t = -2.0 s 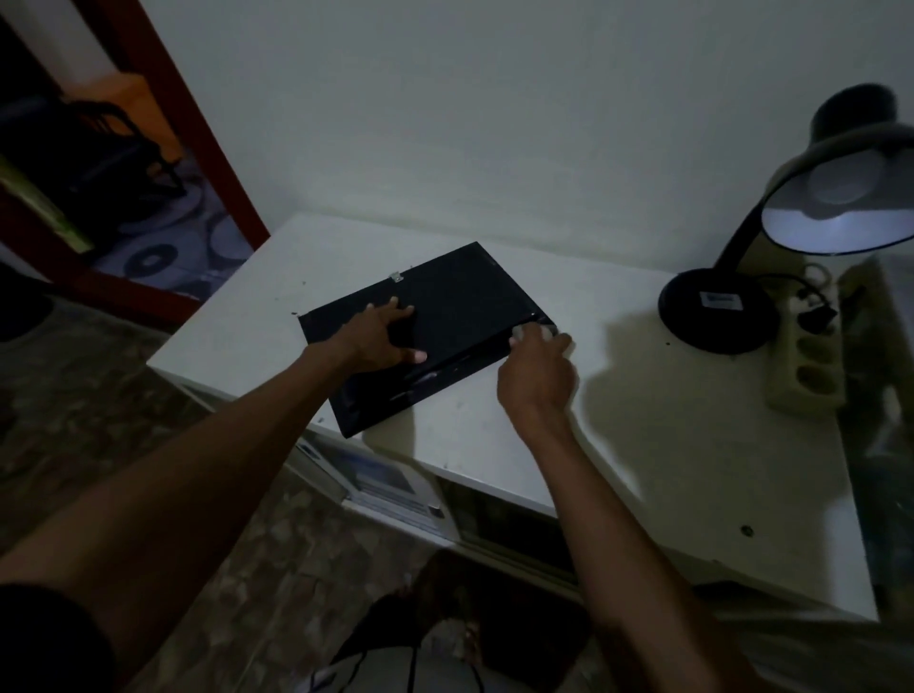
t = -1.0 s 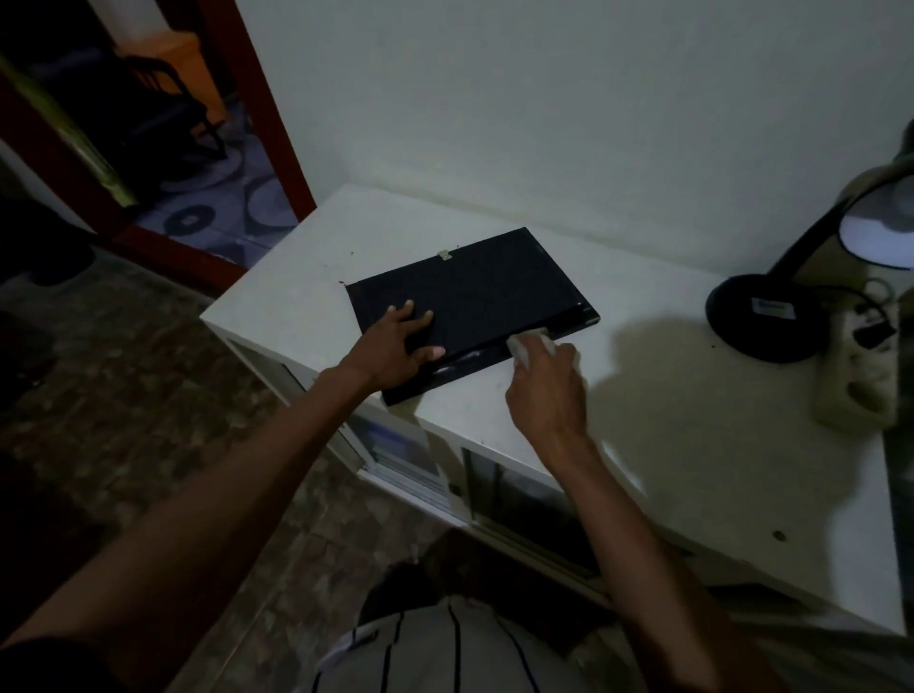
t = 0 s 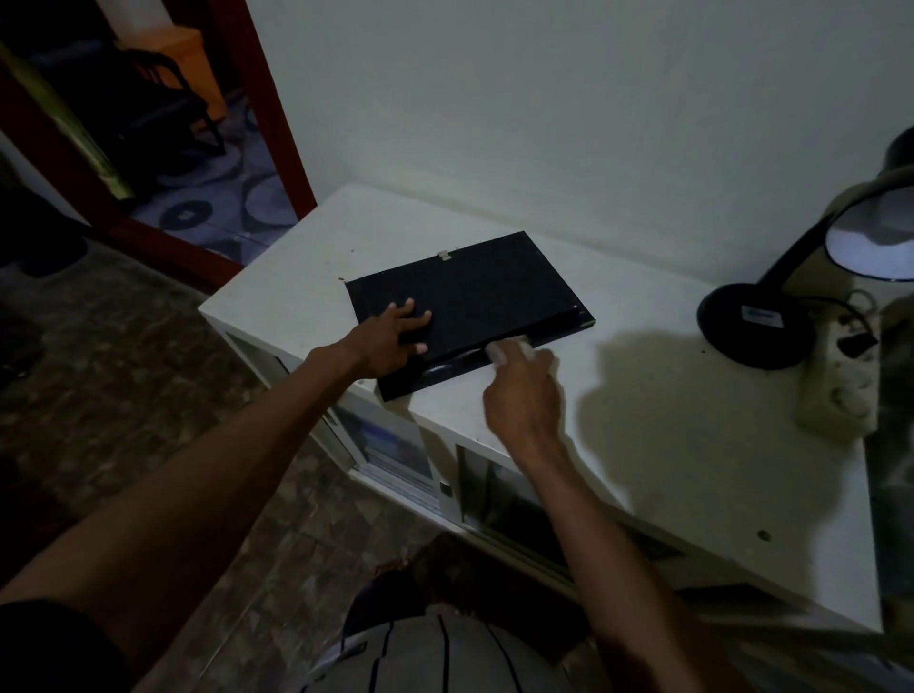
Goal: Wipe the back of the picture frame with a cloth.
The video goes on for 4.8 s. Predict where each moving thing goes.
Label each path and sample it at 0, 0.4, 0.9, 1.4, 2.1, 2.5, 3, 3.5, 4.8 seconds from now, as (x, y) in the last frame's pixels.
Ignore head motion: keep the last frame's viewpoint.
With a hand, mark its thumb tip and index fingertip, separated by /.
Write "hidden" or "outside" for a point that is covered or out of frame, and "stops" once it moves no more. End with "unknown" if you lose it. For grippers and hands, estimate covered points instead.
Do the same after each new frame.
small whitish cloth: (510, 349) (490, 355) (522, 344) (511, 353) (516, 344) (450, 372) (509, 350) (515, 350) (467, 365)
left hand: (423, 345)/(427, 309) (425, 346)/(428, 308) (424, 346)/(428, 309) (425, 346)/(428, 310) (418, 344)/(427, 308) (419, 344)/(428, 309) (419, 345)/(428, 309) (417, 345)/(428, 310) (404, 344)/(426, 312)
right hand: (509, 369)/(499, 344) (476, 388)/(471, 353) (514, 367)/(508, 343) (508, 366)/(504, 347) (511, 359)/(515, 337) (448, 384)/(443, 359) (494, 379)/(492, 350) (510, 361)/(513, 341) (452, 395)/(452, 362)

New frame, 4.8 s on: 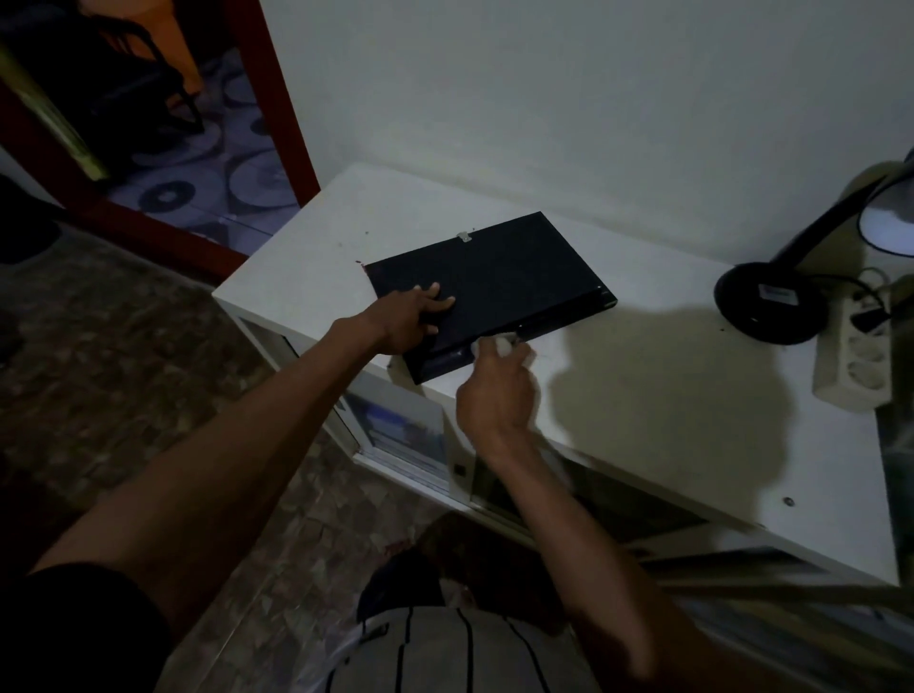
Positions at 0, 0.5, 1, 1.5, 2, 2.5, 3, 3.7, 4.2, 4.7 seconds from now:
black picture frame: (490, 289) (486, 286) (474, 285) (479, 286) (480, 286) (479, 288) (479, 285) (469, 286) (474, 288) (479, 286)
small whitish cloth: (498, 346) (495, 343) (518, 342) (507, 349) (444, 367) (561, 326) (464, 360) (437, 368) (438, 363) (479, 345)
left hand: (431, 326)/(451, 293) (432, 328)/(453, 296) (423, 324)/(440, 291) (425, 326)/(441, 293) (425, 326)/(441, 293) (424, 326)/(442, 293) (425, 326)/(442, 294) (420, 329)/(439, 297) (417, 310)/(432, 267) (421, 317)/(430, 255)
right hand: (485, 376)/(482, 343) (480, 378)/(478, 343) (499, 374)/(506, 342) (480, 381)/(494, 343) (422, 400)/(435, 359) (540, 348)/(558, 324) (437, 390)/(458, 352) (406, 409)/(415, 367) (425, 376)/(440, 351) (470, 345)/(481, 338)

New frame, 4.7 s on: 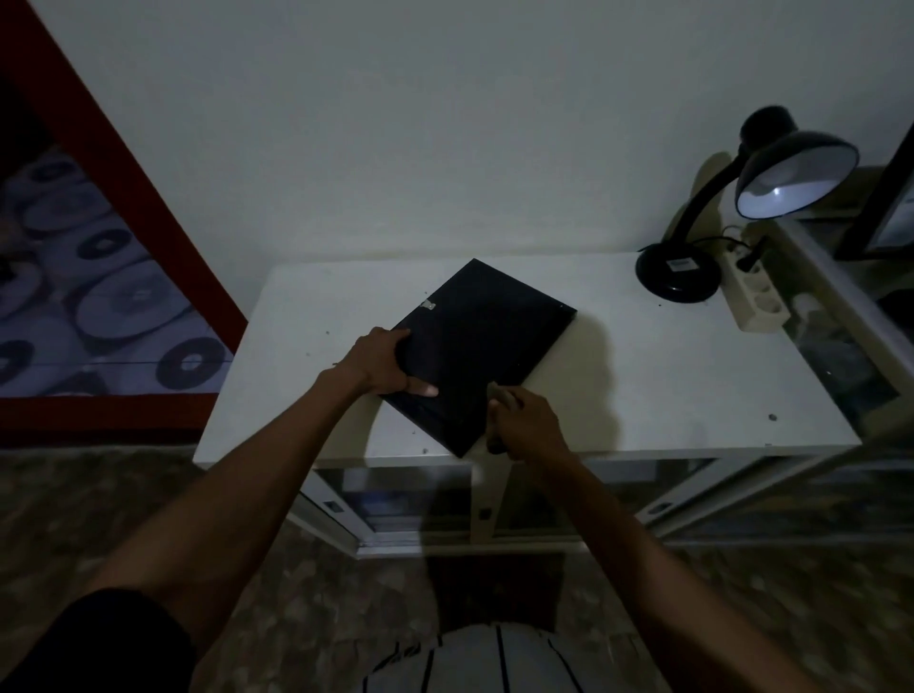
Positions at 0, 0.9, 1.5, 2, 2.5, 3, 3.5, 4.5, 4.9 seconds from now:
black picture frame: (470, 344) (501, 350) (510, 356) (507, 353) (500, 351) (488, 343) (490, 343) (493, 346) (498, 346)
small whitish cloth: (498, 397) (542, 430) (560, 436) (573, 396) (568, 381) (573, 382) (556, 377) (570, 422) (575, 418)
left hand: (434, 393)/(407, 333) (488, 418)/(439, 360) (503, 424)/(448, 383) (473, 367)/(444, 356) (463, 327)/(446, 335) (452, 336)/(430, 337) (474, 362)/(442, 345) (475, 390)/(432, 385) (465, 371)/(435, 375)
right hand: (494, 401)/(494, 390) (542, 461)/(539, 420) (557, 450)/(556, 425) (569, 398)/(565, 389) (565, 384)/(559, 372) (571, 388)/(568, 369) (559, 405)/(559, 381) (558, 453)/(560, 419) (558, 447)/(557, 415)

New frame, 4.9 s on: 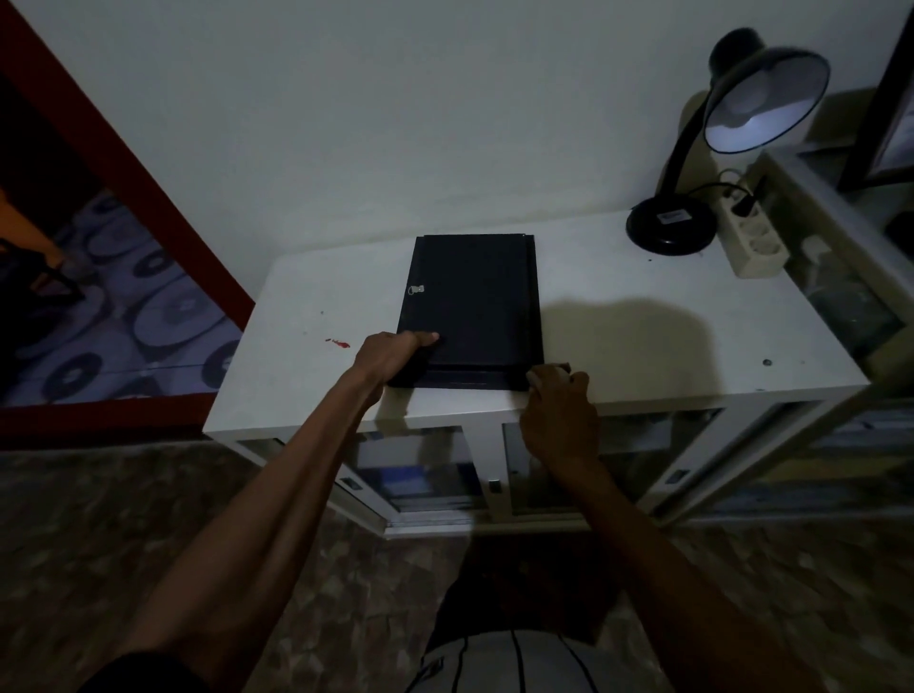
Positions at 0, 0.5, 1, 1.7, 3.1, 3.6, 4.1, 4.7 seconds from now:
black picture frame: (471, 307) (479, 305) (484, 309) (488, 306) (511, 314) (516, 315) stops
small whitish cloth: (550, 373) (568, 372) (579, 376) (534, 376) (540, 378) (510, 389) (535, 387) (526, 358)
left hand: (436, 333)/(414, 341) (403, 309)/(405, 346) (404, 315)/(416, 359) (446, 345)/(425, 356) (484, 355)/(460, 362) (493, 355)/(467, 364) (509, 359)/(485, 367) (491, 340)/(492, 364)
right hand: (533, 401)/(533, 372) (550, 386)/(554, 364) (558, 385)/(572, 365) (529, 400)/(524, 367) (531, 410)/(523, 373) (497, 428)/(495, 387) (521, 422)/(515, 381) (515, 405)/(515, 355)

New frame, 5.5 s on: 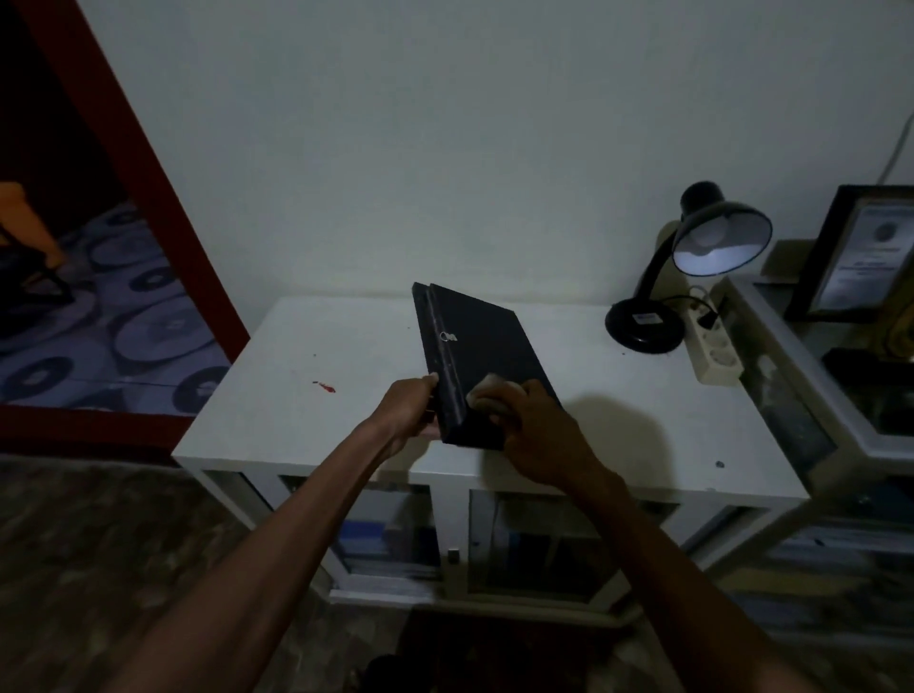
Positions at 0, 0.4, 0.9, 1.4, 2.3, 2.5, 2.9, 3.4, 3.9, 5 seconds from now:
black picture frame: (483, 363) (469, 354) (452, 336) (456, 335) (443, 329) (440, 330) (440, 328) (440, 325) (441, 317) (446, 316)
small whitish cloth: (494, 394) (443, 344) (428, 318) (423, 306) (398, 308) (424, 278) (400, 310) (403, 307) (419, 290) (425, 300)
left hand: (434, 376)/(448, 391) (417, 342)/(421, 372) (403, 367)/(410, 345) (410, 377)/(400, 344) (395, 362)/(378, 329) (392, 361)/(376, 331) (392, 360)/(376, 328) (391, 357)/(373, 331) (391, 347)/(381, 319) (397, 353)/(377, 323)
right hand: (497, 420)/(477, 392) (446, 355)/(426, 342) (432, 332)/(412, 316) (429, 330)/(410, 308) (411, 328)/(386, 317) (433, 300)/(412, 288) (412, 334)/(382, 321) (410, 335)/(389, 311) (412, 318)/(406, 303) (422, 333)/(410, 310)

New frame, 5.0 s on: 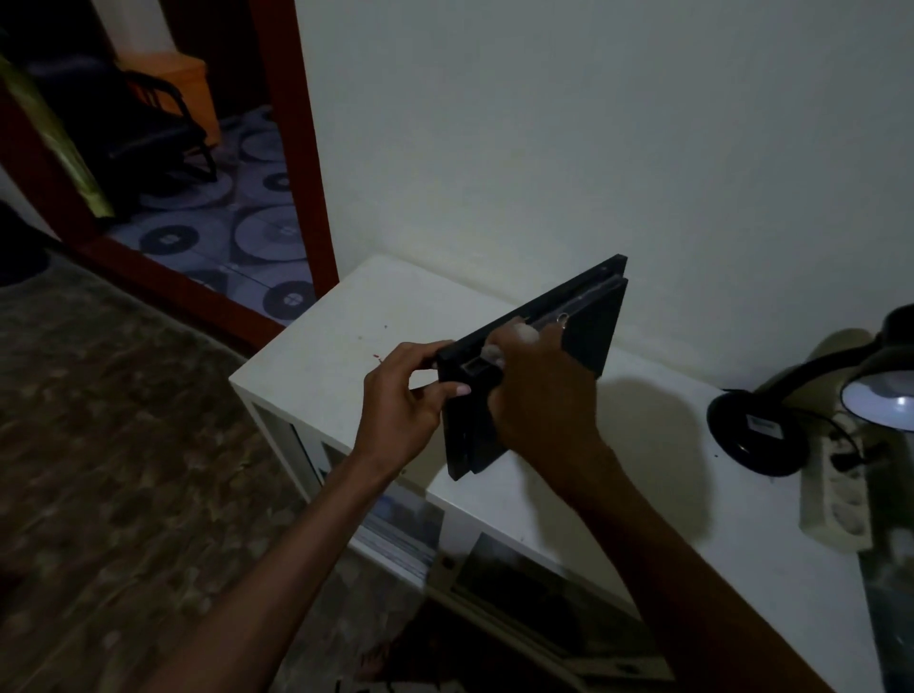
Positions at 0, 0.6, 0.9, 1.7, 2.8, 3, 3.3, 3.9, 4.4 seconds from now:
small whitish cloth: (511, 340) (487, 346) (546, 322) (542, 321) (533, 338) (572, 322) (558, 328) (566, 334) (522, 349)
left hand: (460, 385)/(451, 345) (461, 382)/(450, 343) (468, 380)/(459, 340) (466, 376)/(458, 339) (471, 389)/(466, 346) (475, 390)/(471, 345) (479, 390)/(474, 337) (502, 386)/(488, 333) (494, 382)/(483, 329)
right hand: (494, 376)/(491, 345) (474, 374)/(475, 336) (541, 351)/(529, 325) (534, 358)/(528, 321) (525, 369)/(511, 345) (569, 355)/(555, 322) (538, 364)/(546, 319) (556, 366)/(550, 328) (505, 371)/(497, 343)

